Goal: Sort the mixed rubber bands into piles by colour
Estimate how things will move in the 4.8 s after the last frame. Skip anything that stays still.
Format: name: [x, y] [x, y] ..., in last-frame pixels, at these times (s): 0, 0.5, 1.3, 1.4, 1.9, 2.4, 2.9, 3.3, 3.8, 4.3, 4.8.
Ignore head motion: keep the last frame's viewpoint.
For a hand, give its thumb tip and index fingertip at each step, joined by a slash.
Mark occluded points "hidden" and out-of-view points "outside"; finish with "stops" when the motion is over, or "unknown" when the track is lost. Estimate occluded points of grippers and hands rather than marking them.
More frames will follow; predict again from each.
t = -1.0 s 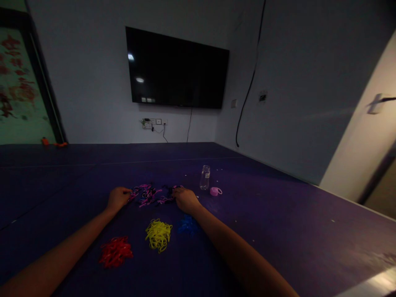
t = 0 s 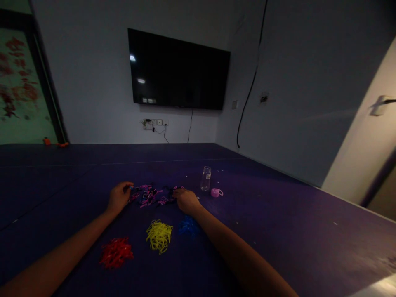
blue rubber band: hidden hidden hidden hidden [138, 195] [139, 197] [139, 198] [144, 191] [190, 220] hidden hidden
left hand: [130, 188]/[134, 186] [133, 186]/[134, 182] [133, 186]/[134, 185] [134, 186]/[134, 186] [140, 196]/[138, 196] [140, 200]/[141, 201] [139, 199]/[141, 200] [144, 192]/[147, 194] [188, 221]/[192, 220] [187, 216]/[198, 218] [193, 245]/[192, 245]
right hand: [177, 200]/[172, 200] [177, 199]/[172, 200] [178, 200]/[173, 200] [178, 200]/[172, 200] [178, 199]/[172, 198] [176, 196]/[172, 194] [177, 195]/[173, 191] [183, 188]/[178, 183] [195, 181]/[191, 176] stops

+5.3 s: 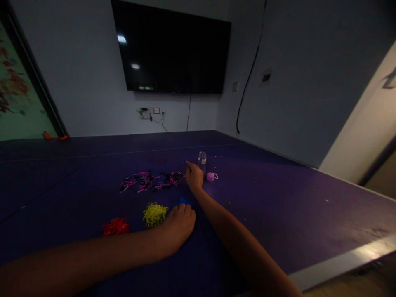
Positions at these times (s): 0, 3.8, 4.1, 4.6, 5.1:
left hand: [183, 225]/[190, 224] [175, 155]/[174, 154] [171, 161]/[174, 159] [156, 164]/[155, 162] [127, 176]/[131, 176]
right hand: [189, 169]/[185, 162] [164, 154]/[165, 160] [165, 150]/[166, 159] [164, 161]/[168, 164] [162, 170]/[150, 171]

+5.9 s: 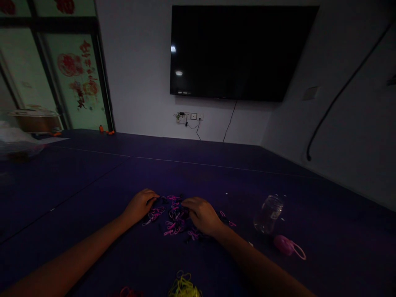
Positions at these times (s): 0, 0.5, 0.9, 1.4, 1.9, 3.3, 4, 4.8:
pile of mixed pink and dark rubber bands: [178, 218] [176, 217] [176, 217] [176, 217] [176, 217] [184, 220] stops
left hand: [156, 198]/[161, 201] [153, 194]/[158, 195] [146, 194]/[153, 196] [155, 197]/[156, 200] [156, 194]/[158, 198] [167, 197]/[170, 203] [168, 196]/[169, 203] [164, 193]/[169, 195]
right hand: [192, 211]/[178, 208] [188, 213]/[179, 214] [190, 213]/[185, 217] [188, 216]/[178, 215] [189, 211]/[179, 212] [192, 207]/[192, 215] [191, 208]/[191, 215] [190, 204]/[188, 207]

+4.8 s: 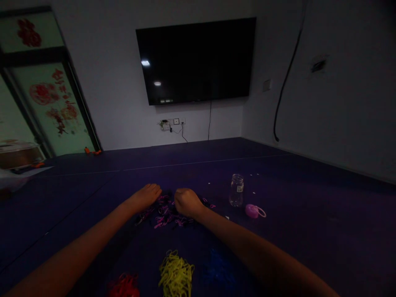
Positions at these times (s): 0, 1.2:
left hand: [153, 196]/[158, 197] [181, 228]/[187, 228]
right hand: [176, 200]/[176, 203] [224, 252]/[209, 247]

